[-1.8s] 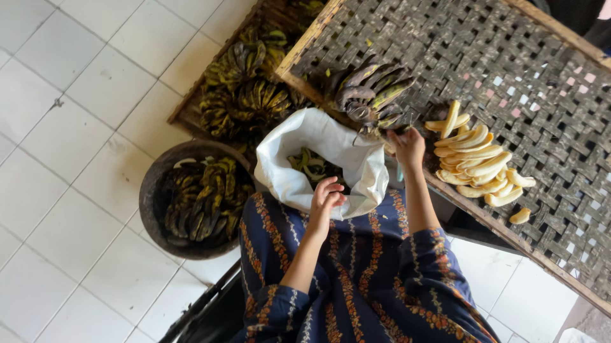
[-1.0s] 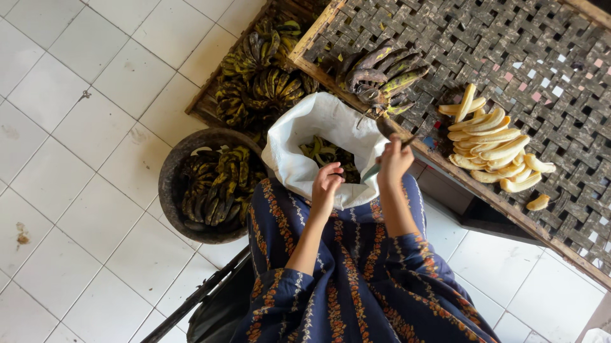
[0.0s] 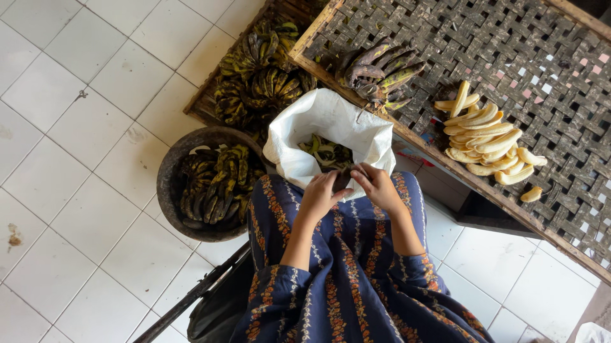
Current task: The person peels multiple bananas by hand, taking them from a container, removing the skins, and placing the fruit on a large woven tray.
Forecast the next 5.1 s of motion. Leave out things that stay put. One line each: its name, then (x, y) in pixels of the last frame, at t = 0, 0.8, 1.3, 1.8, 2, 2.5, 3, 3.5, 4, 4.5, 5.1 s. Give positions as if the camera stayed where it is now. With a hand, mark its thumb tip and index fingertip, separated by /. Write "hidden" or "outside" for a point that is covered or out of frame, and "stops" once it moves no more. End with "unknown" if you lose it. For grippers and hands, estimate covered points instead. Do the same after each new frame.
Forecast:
knife with teal handle: (357, 172) (346, 164) hidden hidden hidden (359, 184) (343, 180) (376, 179) (335, 205) (333, 213) (342, 205)
small dark-skinned banana: (342, 180) (335, 177) (305, 174) (319, 179) (319, 175) (325, 180) (324, 185) (330, 178) (312, 191) (313, 191) (323, 198)
left hand: (351, 191)/(341, 174) (344, 178)/(340, 172) (283, 166)/(298, 165) (325, 174)/(321, 169) (323, 168)/(325, 168) (333, 179)/(332, 173) (327, 174)/(321, 167) (341, 179)/(342, 166) (300, 171)/(292, 157) (297, 174)/(310, 166) (308, 178)/(321, 179)
right hand: (354, 171)/(353, 166) (345, 163)/(348, 163) (331, 173)/(331, 160) (333, 175)/(332, 177) (336, 177)/(335, 176) (363, 163)/(358, 171) (331, 178)/(332, 179) (379, 160)/(371, 168) (339, 211)/(327, 193) (338, 217)/(327, 198) (332, 208)/(327, 182)

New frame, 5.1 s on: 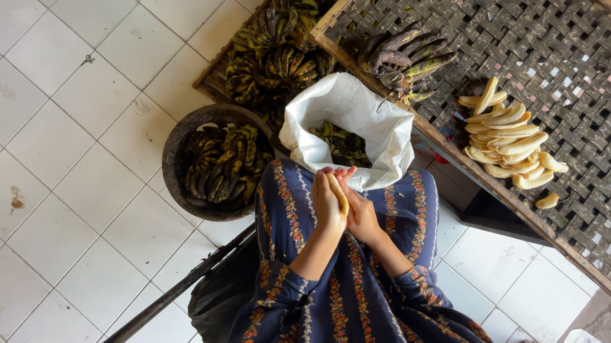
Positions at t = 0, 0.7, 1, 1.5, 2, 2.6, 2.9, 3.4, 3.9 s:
knife with teal handle: (354, 199) (366, 191) (382, 169) (405, 139) (423, 116) (388, 149) (363, 173) (376, 172) hidden
small dark-skinned banana: (337, 192) (353, 183) (500, 165) (564, 164) stops
small green-brown banana: (419, 96) (419, 96) (419, 96) (419, 96) (422, 100) (380, 176) (381, 182) (355, 177) (331, 184)
left hand: (320, 169)/(333, 171) (337, 166)/(348, 169) (345, 170)/(355, 166) (346, 169)/(352, 166) (348, 166)/(355, 162) (366, 170)/(359, 145) (357, 173)/(352, 156) (347, 168)/(344, 157) (306, 160)/(324, 162)
right hand: (342, 202)/(340, 175) (352, 188)/(358, 174) (502, 169)/(495, 180) (466, 155)/(473, 150) (419, 95)/(427, 99) (353, 168)/(362, 149) (362, 177)/(367, 149) (368, 145)/(360, 156) (333, 171)/(339, 169)

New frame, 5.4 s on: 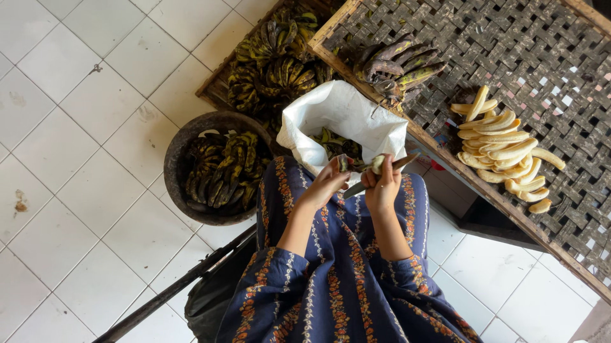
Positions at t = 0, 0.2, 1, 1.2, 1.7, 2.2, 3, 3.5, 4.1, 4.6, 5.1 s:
knife with teal handle: (380, 175) hidden hidden hidden (332, 201) hidden hidden hidden (424, 106) (428, 132) (351, 166)
small green-brown banana: (346, 165) (339, 166) (320, 166) (314, 165) (321, 180) (329, 190) (462, 151) (503, 127) (533, 181) stops
long green-brown banana: (421, 74) (421, 74) (421, 74) (421, 74) (421, 74) (421, 74) (421, 74) (421, 74) (414, 66) (437, 98) (351, 150)
left hand: (352, 173)/(353, 166) (336, 161)/(346, 150) (314, 155)/(321, 139) (302, 149)/(306, 135) (308, 163)/(317, 159) (318, 169)/(331, 164) (357, 178)/(368, 170) (347, 168)/(358, 160) (345, 166)/(355, 157) (356, 166)/(356, 156) (350, 169)/(345, 150)
right hand: (390, 157)/(381, 161) (373, 153)/(375, 142) (378, 147)/(376, 143) (356, 170)/(361, 148) (334, 207)/(330, 182) (334, 191)/(330, 168) (467, 156)/(463, 158) (494, 141)/(500, 134) (412, 83)/(412, 76) (442, 105)/(441, 110) (356, 172)/(363, 144)

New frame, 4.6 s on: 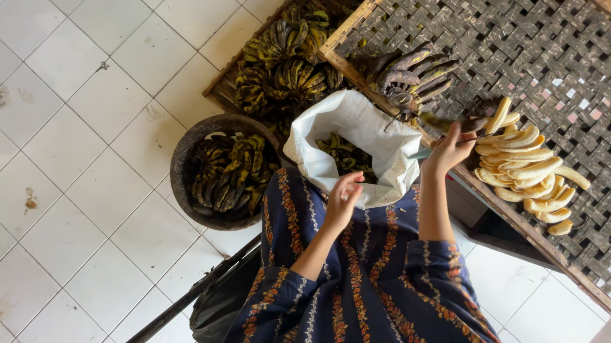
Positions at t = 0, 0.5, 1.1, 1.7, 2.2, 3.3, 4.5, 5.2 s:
knife with teal handle: (441, 148) (356, 188) (361, 171) (354, 193) (346, 205) hidden (382, 217) (381, 196)
long green-brown banana: (453, 125) (355, 185) (350, 187) (324, 175) (321, 180) (345, 187) (339, 185) (347, 192)
left hand: (362, 184)/(362, 171) (356, 188)/(351, 169) (351, 186)/(353, 179) (326, 172)/(318, 159) (328, 172)/(312, 161) (336, 178)/(350, 173) (328, 167)/(341, 164) (342, 179)/(353, 174)
right hand: (458, 120)/(457, 125) (362, 194)/(370, 165) (361, 173)/(369, 175) (351, 198)/(354, 172) (343, 208)/(339, 186) (355, 187)/(360, 188) (362, 190)/(360, 191) (362, 187)/(360, 194)

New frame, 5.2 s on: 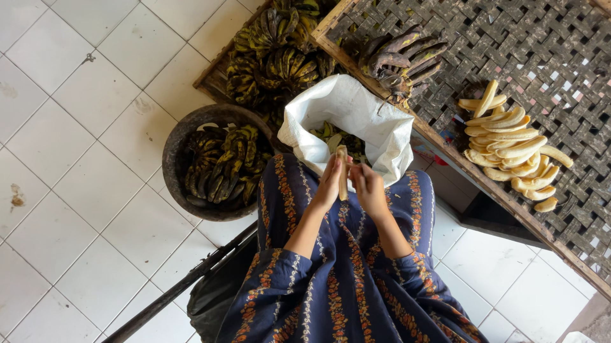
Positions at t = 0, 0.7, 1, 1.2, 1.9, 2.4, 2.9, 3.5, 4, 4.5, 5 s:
knife with teal handle: (375, 178) (374, 158) (378, 170) (373, 176) (344, 196) (339, 200) (355, 188) (376, 172) (463, 172) (537, 173) (416, 85)
long green-brown banana: (342, 172) (346, 178) (349, 176) (348, 178) (328, 176) (325, 179) (331, 185) (339, 183) (361, 184) (548, 171) (551, 169)
left hand: (336, 162)/(347, 158) (349, 164)/(360, 162) (350, 166)/(356, 171) (350, 166)/(354, 170) (318, 149)/(327, 149) (313, 155)/(324, 155) (318, 164)/(329, 164) (336, 163)/(348, 156) (343, 164)/(353, 161) stops
right hand: (357, 168)/(354, 176) (370, 162)/(376, 154) (361, 168)/(362, 163) (358, 178)/(358, 173) (349, 203)/(343, 182) (341, 210)/(337, 188) (340, 200)/(337, 177) (360, 167)/(374, 144) (364, 194)/(362, 181) (532, 174)/(544, 167) (392, 71)/(379, 55)

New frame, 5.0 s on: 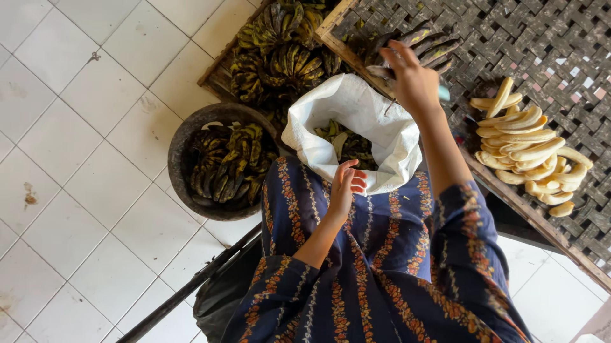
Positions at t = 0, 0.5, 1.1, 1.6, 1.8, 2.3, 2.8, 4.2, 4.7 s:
knife with teal handle: (425, 86) (439, 90) (415, 106) (447, 102) (421, 102) (443, 143) hidden (392, 176) (366, 181)
curved grey-purple banana: (400, 59) (404, 57) (402, 111) (405, 111) (407, 112) (411, 112) (360, 182) (314, 170) (337, 177)
bunch of dark purple bananas: (414, 54) (412, 58) (411, 62) (411, 61) (412, 64) (408, 69) stops
left hand: (351, 169)/(357, 162) (351, 170)/(356, 164) (356, 171)/(361, 167) (359, 172)/(365, 169) (359, 172)/(363, 169) (367, 177)/(370, 171) (356, 170)/(373, 178) (298, 160)/(304, 142) (342, 174)/(338, 149)
right hand: (399, 72)/(386, 54) (403, 78)/(408, 75) (389, 91)/(408, 99) (391, 88)/(411, 99) (397, 93)/(406, 96) (406, 110)/(423, 122) (360, 205)/(363, 178) (407, 152)/(394, 156) (355, 176)/(350, 180)

